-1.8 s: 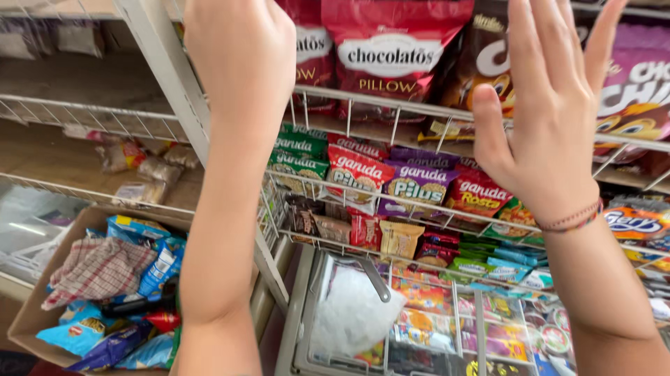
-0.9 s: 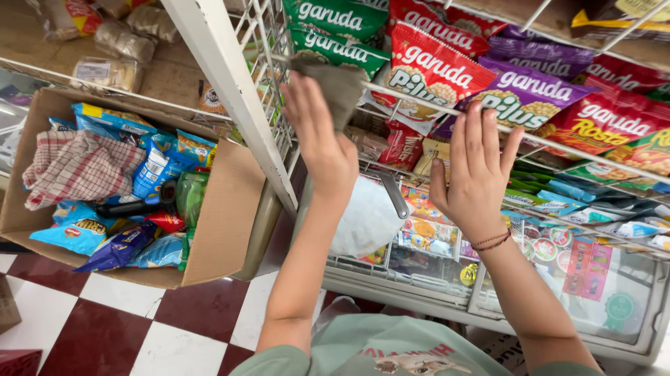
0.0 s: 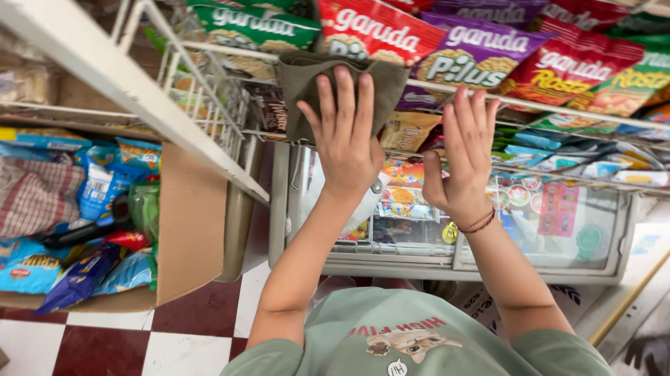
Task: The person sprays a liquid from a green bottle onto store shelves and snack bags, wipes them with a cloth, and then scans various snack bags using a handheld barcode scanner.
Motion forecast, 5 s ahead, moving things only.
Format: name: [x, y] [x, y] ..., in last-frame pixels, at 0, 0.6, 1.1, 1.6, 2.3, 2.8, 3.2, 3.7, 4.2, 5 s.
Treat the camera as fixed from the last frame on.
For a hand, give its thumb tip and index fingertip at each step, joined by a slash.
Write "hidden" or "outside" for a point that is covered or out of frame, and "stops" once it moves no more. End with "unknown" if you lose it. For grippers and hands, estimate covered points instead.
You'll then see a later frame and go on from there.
olive green cloth: [343, 94] [496, 115] [606, 140] outside outside [585, 190] [538, 187] [474, 185] [419, 184] [316, 153]
left hand: [359, 125]/[362, 77] [512, 133]/[558, 116] [623, 155]/[667, 137] outside outside [615, 204]/[638, 189] [560, 200]/[581, 184] [478, 197]/[494, 177] [430, 198]/[438, 172] [329, 167]/[327, 142]
right hand: [434, 145]/[450, 101] [581, 169]/[621, 139] outside outside outside [616, 215]/[637, 195] [584, 215]/[601, 193] [551, 221]/[562, 199] [481, 224]/[485, 202] [367, 189]/[362, 161]

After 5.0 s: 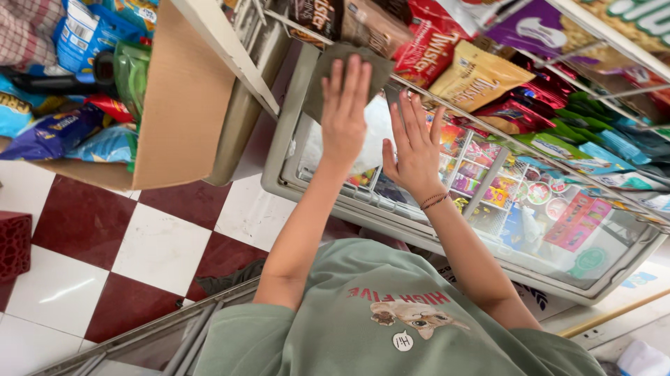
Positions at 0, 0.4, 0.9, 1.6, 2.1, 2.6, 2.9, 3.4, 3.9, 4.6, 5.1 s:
olive green cloth: [348, 78] [309, 57] [298, 38] [339, 156] [370, 193] [365, 171] [380, 167] [352, 180] stops
red and white checkered cloth: [26, 31] [26, 31] [26, 31] [26, 31] [26, 31] [26, 31] [26, 31] [26, 31] [26, 31] [56, 55] [97, 101]
left hand: [357, 99]/[366, 66] [326, 84]/[330, 44] [316, 68]/[308, 21] [323, 154]/[326, 132] [350, 181]/[351, 171] [329, 155]/[325, 162] [362, 158]/[362, 158] [346, 181]/[350, 168] [80, 158]/[72, 137] [36, 89]/[14, 69] outside
right hand: [390, 138]/[396, 104] [368, 120]/[384, 84] [369, 109]/[385, 72] [368, 166]/[359, 161] [385, 182]/[379, 179] [391, 170]/[392, 165] [396, 170]/[401, 159] [379, 190]/[379, 179] [177, 161]/[159, 148] [76, 126]/[51, 110] [51, 107]/[53, 51]

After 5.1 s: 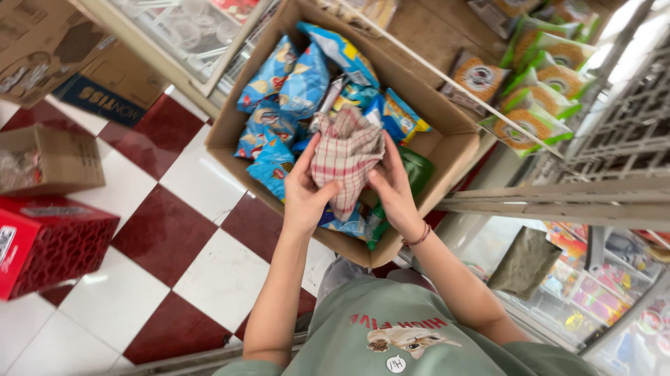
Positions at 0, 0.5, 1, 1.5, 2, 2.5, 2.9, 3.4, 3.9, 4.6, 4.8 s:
red and white checkered cloth: [345, 157] [433, 208] outside hidden hidden hidden hidden hidden hidden outside outside
left hand: [336, 181]/[318, 136] [414, 227]/[403, 189] outside unknown
right hand: [369, 173]/[384, 134] [440, 222]/[450, 184] outside unknown

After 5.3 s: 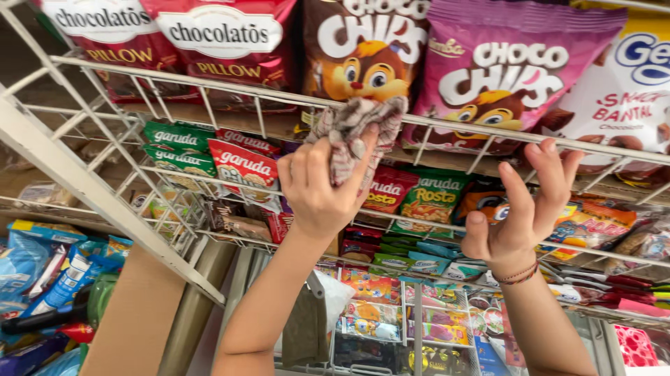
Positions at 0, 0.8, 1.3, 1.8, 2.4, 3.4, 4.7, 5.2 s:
red and white checkered cloth: [356, 134] [104, 82] [31, 75] [199, 193] [174, 195] [435, 219] outside [517, 273]
left hand: [354, 154]/[363, 125] [178, 127]/[145, 85] [111, 108]/[54, 73] [224, 205]/[210, 199] [199, 195]/[190, 202] [453, 236]/[434, 230] [666, 282]/outside [530, 301]/[536, 288]
right hand: [475, 209]/[503, 163] [291, 149]/[313, 87] [263, 151]/[279, 91] [276, 220]/[292, 184] [279, 214]/[300, 183] [493, 292]/[527, 266] [642, 333]/[654, 313] [598, 313]/[603, 295]

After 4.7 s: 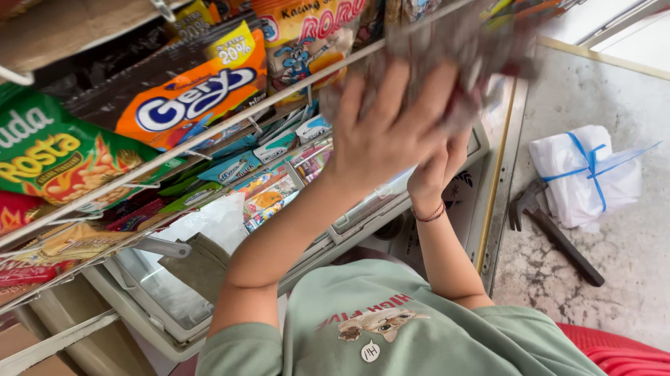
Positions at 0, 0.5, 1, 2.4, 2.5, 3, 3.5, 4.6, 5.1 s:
red and white checkered cloth: [440, 68] [332, 130] [258, 161] [12, 290] outside outside [100, 320] [233, 220] [219, 236]
left hand: [434, 98]/[445, 75] [356, 150]/[354, 135] [277, 169]/[265, 167] [50, 276]/[24, 289] [20, 283]/outside [8, 291]/outside [53, 322]/[100, 289] [237, 245]/[214, 236] [214, 290]/[192, 284]
right hand: [441, 138]/[449, 106] [407, 134]/[408, 110] [316, 174]/[309, 158] [96, 268]/[51, 258] [90, 270]/[44, 260] [92, 258]/[56, 249] [120, 297]/[109, 285] [257, 217]/[250, 187] [241, 252]/[224, 242]

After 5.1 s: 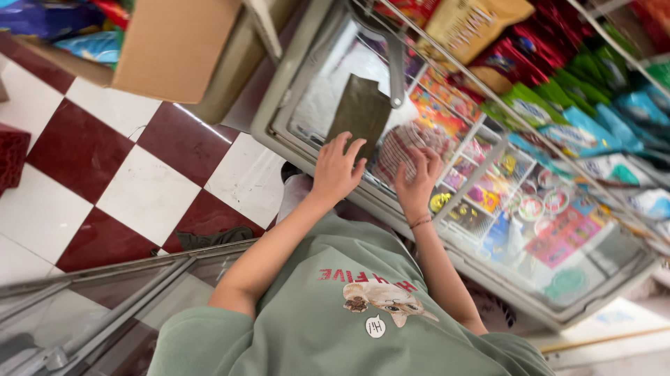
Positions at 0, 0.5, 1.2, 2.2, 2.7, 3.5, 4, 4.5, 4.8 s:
left hand: [361, 162]/[362, 140] [64, 56]/[53, 43] outside outside outside outside outside outside outside
right hand: [402, 165]/[411, 147] [230, 114]/[216, 94] outside outside outside outside outside outside outside

